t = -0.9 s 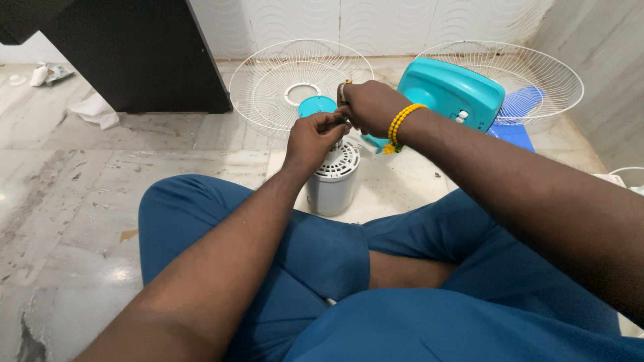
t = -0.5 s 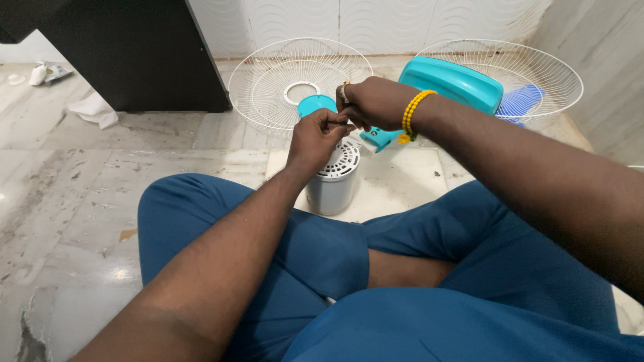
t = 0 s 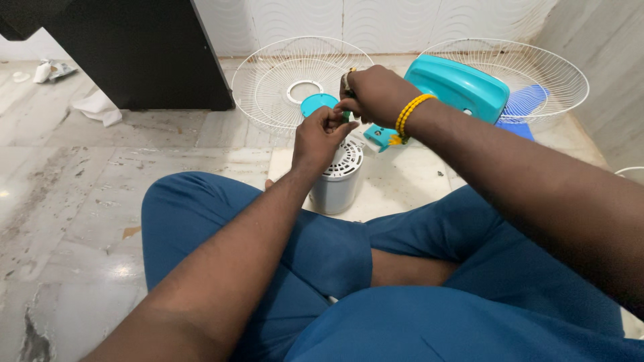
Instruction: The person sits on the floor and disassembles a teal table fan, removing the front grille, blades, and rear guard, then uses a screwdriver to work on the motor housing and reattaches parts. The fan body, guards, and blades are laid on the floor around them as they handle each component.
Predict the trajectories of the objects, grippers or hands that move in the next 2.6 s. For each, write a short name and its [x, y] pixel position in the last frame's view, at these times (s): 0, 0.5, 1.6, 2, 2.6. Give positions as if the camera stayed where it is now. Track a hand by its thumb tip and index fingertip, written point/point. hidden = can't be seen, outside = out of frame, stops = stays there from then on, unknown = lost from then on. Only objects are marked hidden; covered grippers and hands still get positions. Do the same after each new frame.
left hand: [354, 126]/[340, 126] [348, 122]/[353, 113] [350, 126]/[348, 123] [350, 128]/[353, 116] [351, 129]/[351, 126]
right hand: [340, 104]/[349, 102] [353, 106]/[351, 109] [346, 108]/[357, 101] [346, 114]/[353, 112] [342, 111]/[357, 114]

